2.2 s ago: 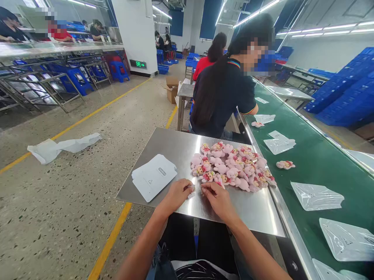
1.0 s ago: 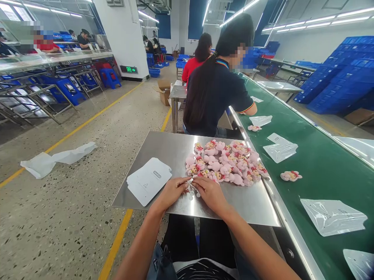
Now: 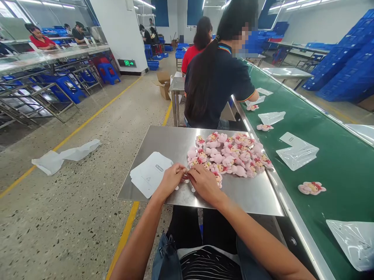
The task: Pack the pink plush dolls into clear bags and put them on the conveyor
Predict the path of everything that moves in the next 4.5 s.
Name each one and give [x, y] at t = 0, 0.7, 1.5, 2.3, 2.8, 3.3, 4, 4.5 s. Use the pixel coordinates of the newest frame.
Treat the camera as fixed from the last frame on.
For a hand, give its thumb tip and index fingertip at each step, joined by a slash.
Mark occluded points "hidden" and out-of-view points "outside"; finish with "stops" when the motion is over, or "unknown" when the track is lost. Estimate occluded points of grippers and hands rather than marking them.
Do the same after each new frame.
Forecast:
pink plush doll: [265, 128] [265, 128] [265, 128] [265, 128] [265, 128] [265, 128] [313, 187] hidden
pink plush doll: [252, 107] [252, 107] [252, 107] [252, 107] [252, 107] [252, 107] [252, 107] [299, 147]
small white discs: [186, 180] [192, 186] [188, 182] [175, 188] [179, 187] [192, 184] stops
left hand: [186, 170]/[187, 172] [185, 167]/[183, 169] [189, 169]/[188, 172] [172, 178]/[177, 172] [173, 191]/[179, 182] [179, 191]/[185, 181] [185, 186]/[184, 174] [168, 170]/[159, 158]
right hand: [190, 174]/[189, 176] [297, 186]/[309, 180] [188, 176]/[190, 175] [176, 193]/[180, 190] [182, 190]/[180, 183] [192, 198]/[190, 191] [302, 191]/[303, 183] [278, 151]/[283, 146]

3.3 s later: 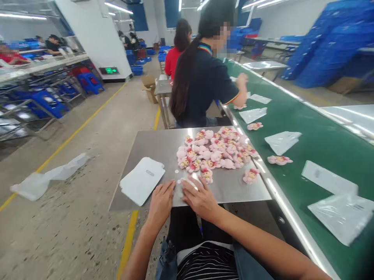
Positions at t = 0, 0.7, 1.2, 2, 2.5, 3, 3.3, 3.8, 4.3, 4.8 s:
pink plush doll: [279, 160] [289, 169] hidden hidden hidden hidden hidden hidden hidden hidden
pink plush doll: [255, 126] [255, 126] [262, 137] hidden hidden hidden hidden hidden hidden hidden
pink plush doll: [240, 107] [240, 107] [240, 107] [240, 107] [249, 124] [231, 131] hidden hidden hidden hidden
white and clear plastic bag: [143, 180] [143, 180] [143, 180] [143, 180] [141, 175] [141, 179] [177, 206] [193, 225] [186, 222] [213, 219]
left hand: [170, 192]/[176, 182] [175, 186]/[174, 175] [158, 174]/[148, 163] [158, 180]/[145, 170] [151, 180]/[146, 172] [136, 188]/[134, 172] [162, 221]/[171, 206] [191, 220]/[196, 219] [186, 221]/[191, 223] [218, 223]/[213, 219]
right hand: [184, 197]/[182, 191] [284, 174]/[284, 166] [260, 140]/[264, 134] [241, 142]/[239, 131] [247, 126]/[250, 123] [231, 133]/[228, 128] [206, 196]/[197, 178] [203, 200]/[198, 192] [211, 207]/[203, 199] [220, 210]/[220, 210]

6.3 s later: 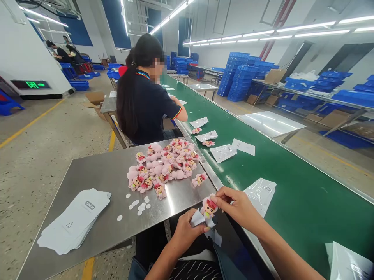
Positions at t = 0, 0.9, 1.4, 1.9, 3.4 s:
pink plush doll: [209, 143] [209, 143] [209, 143] [209, 143] [244, 187]
white and clear plastic bag: [202, 220] [211, 231] [272, 197] [309, 242] hidden
white and clear plastic bag: [244, 147] [244, 147] [244, 147] [289, 163] [231, 207]
left hand: [209, 228]/[204, 219] [225, 243]/[223, 229] [219, 206]/[217, 191] [217, 199]/[216, 190] [225, 213]/[218, 213]
right hand: [214, 198]/[217, 203] [216, 239]/[216, 238] [268, 183]/[272, 190] [258, 157]/[258, 156] [246, 182]/[250, 187]

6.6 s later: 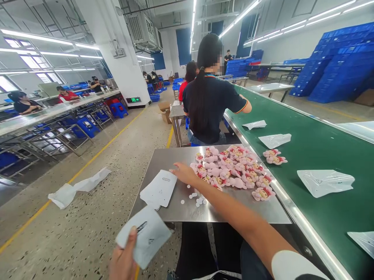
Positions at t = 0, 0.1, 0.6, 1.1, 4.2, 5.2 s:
white and clear plastic bag: [144, 235] [168, 233] [197, 249] [207, 234] hidden hidden
left hand: [134, 229]/[136, 225] [157, 223]/[161, 221] [188, 236]/[191, 233] [213, 237]/[210, 234] outside/[256, 268] [206, 235]/[206, 241]
right hand: [171, 172]/[172, 170] [173, 183]/[173, 181] [205, 217]/[203, 203] [224, 220]/[221, 220] [276, 278]/[267, 279] [215, 203]/[210, 194]

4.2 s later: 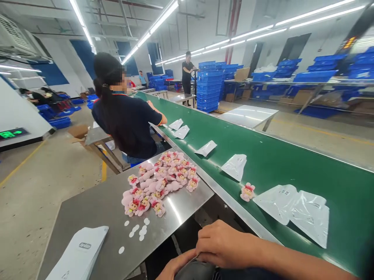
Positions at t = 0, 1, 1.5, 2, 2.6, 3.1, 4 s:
white and clear plastic bag: hidden [152, 269] outside [145, 270] [146, 254] [143, 259] [171, 253]
left hand: outside/[197, 256] [153, 266]/[160, 269] outside [150, 268]/[152, 273] [150, 252]/[150, 260] [147, 258]/[149, 261] [177, 258]/[176, 253]
right hand: [200, 257]/[198, 262] [153, 222]/[148, 215] [156, 250]/[150, 251] [145, 220]/[144, 224] [139, 210]/[144, 212] [132, 219]/[134, 223] [168, 208]/[168, 212]

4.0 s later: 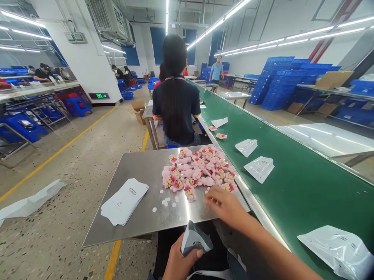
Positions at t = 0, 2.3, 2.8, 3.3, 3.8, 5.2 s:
pink plush doll: [221, 136] [221, 136] [221, 136] [221, 136] [221, 136] [237, 232]
white and clear plastic bag: [124, 201] [139, 204] [170, 254] [176, 239] [198, 230] [223, 238]
left hand: [202, 249]/[199, 243] [137, 220]/[140, 201] [165, 249]/[172, 241] [181, 249]/[178, 244] [205, 242]/[202, 234] [234, 255]/[230, 241]
right hand: [206, 200]/[204, 203] [214, 214]/[207, 196] [180, 231]/[176, 225] [187, 223]/[183, 223] [205, 229]/[202, 229] [241, 226]/[240, 225]

